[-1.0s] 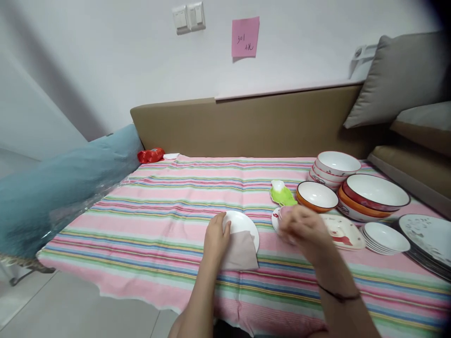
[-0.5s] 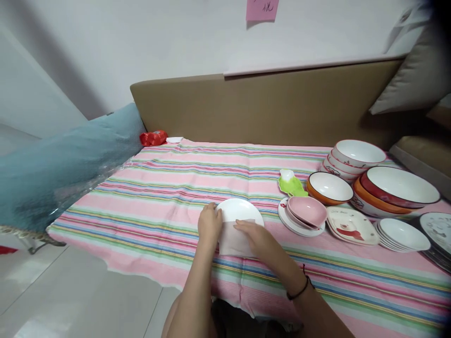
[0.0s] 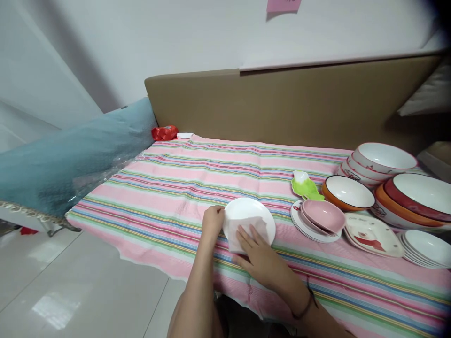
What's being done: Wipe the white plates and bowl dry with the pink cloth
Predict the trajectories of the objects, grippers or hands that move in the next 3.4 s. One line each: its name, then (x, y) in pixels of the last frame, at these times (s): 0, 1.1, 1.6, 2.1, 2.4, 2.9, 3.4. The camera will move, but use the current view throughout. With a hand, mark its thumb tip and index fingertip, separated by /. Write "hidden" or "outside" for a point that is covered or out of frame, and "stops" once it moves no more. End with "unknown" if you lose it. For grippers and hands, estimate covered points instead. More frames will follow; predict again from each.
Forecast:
pale pink cloth: (246, 234) (244, 231) (246, 223) (254, 221) (247, 222) (250, 232) (239, 231)
left hand: (222, 211)/(229, 210) (263, 238)/(248, 218) (264, 228)/(255, 212) (252, 214)/(249, 203) (223, 207)/(224, 205) (220, 206)/(226, 214) (219, 202)/(225, 211)

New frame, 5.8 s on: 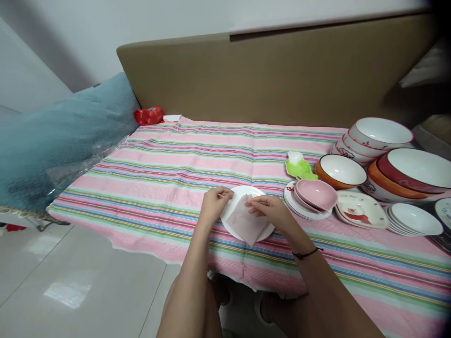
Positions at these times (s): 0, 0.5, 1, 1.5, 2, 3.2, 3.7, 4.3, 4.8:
pale pink cloth: (247, 220) (247, 220) (247, 220) (247, 220) (247, 220) (247, 220) (244, 220) (251, 211) (244, 208)
left hand: (230, 194)/(233, 196) (240, 200)/(244, 202) (239, 201)/(242, 205) (229, 192)/(230, 196) (227, 188)/(227, 196) (205, 180)/(202, 189) (204, 178)/(202, 188) (205, 179)/(207, 186) (224, 200)/(223, 203)
right hand: (247, 203)/(245, 205) (246, 202)/(242, 200) (244, 206)/(238, 201) (246, 206)/(244, 185) (264, 208)/(255, 178) (249, 206)/(247, 208) (246, 219)/(240, 214) (247, 217)/(243, 202) (239, 217)/(229, 214)

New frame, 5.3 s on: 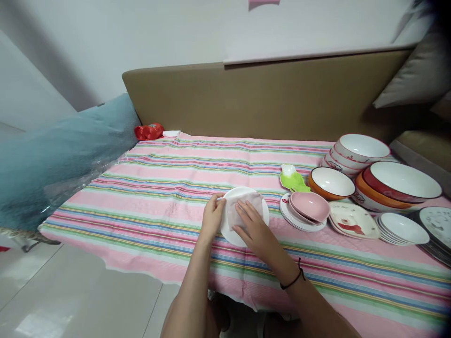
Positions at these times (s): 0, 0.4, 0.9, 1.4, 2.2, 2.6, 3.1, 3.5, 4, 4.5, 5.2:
round white plate: (243, 216) (243, 214) (242, 212) (235, 214) (234, 209) (235, 209) (236, 211) (236, 212) (237, 211) (242, 211) (243, 210)
pale pink cloth: (244, 211) (241, 209) (239, 218) (246, 215) (237, 231) (251, 221) (240, 228) (252, 202) (233, 207) (246, 197) (235, 205)
left hand: (227, 200)/(228, 197) (228, 197)/(229, 191) (225, 195)/(227, 191) (223, 199)/(222, 194) (216, 194)/(216, 190) (219, 194)/(221, 189) (213, 189)/(223, 191) (220, 194)/(223, 191) (218, 189)/(225, 190) (224, 193)/(229, 192) (221, 191)/(227, 190)
right hand: (234, 225)/(233, 206) (225, 219)/(228, 199) (217, 234)/(219, 209) (223, 246)/(228, 209) (229, 248)/(223, 222) (228, 232)/(242, 209) (224, 245)/(228, 220) (235, 209)/(243, 191) (235, 210)/(229, 198) (235, 204)/(235, 186) (229, 214)/(223, 203)

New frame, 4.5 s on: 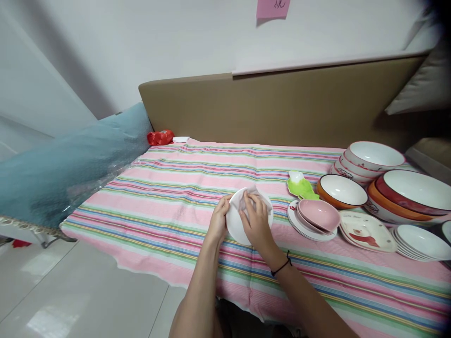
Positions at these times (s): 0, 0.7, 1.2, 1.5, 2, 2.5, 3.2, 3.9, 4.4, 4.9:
round white plate: (249, 216) (250, 215) (249, 215) (250, 218) (250, 215) (248, 216) (249, 216) (245, 218) (242, 220) (240, 220)
pale pink cloth: (253, 203) (243, 210) (264, 203) (250, 202) (253, 235) (246, 236) (255, 243) (262, 231) (253, 226) (245, 225)
left hand: (232, 198)/(236, 197) (229, 196)/(234, 195) (232, 198)/(237, 197) (232, 198)/(237, 196) (226, 194)/(239, 193) (232, 200)/(234, 196) (233, 199)/(235, 195) (229, 201)/(231, 196) (227, 201)/(229, 202) (222, 200)/(226, 201)
right hand: (242, 209)/(242, 191) (237, 219)/(230, 208) (249, 207)/(259, 192) (238, 213)/(243, 192) (232, 250)/(240, 225) (233, 264)/(232, 228) (236, 281)/(240, 234) (240, 257)/(248, 221) (236, 248)/(245, 216) (230, 253)/(235, 218)

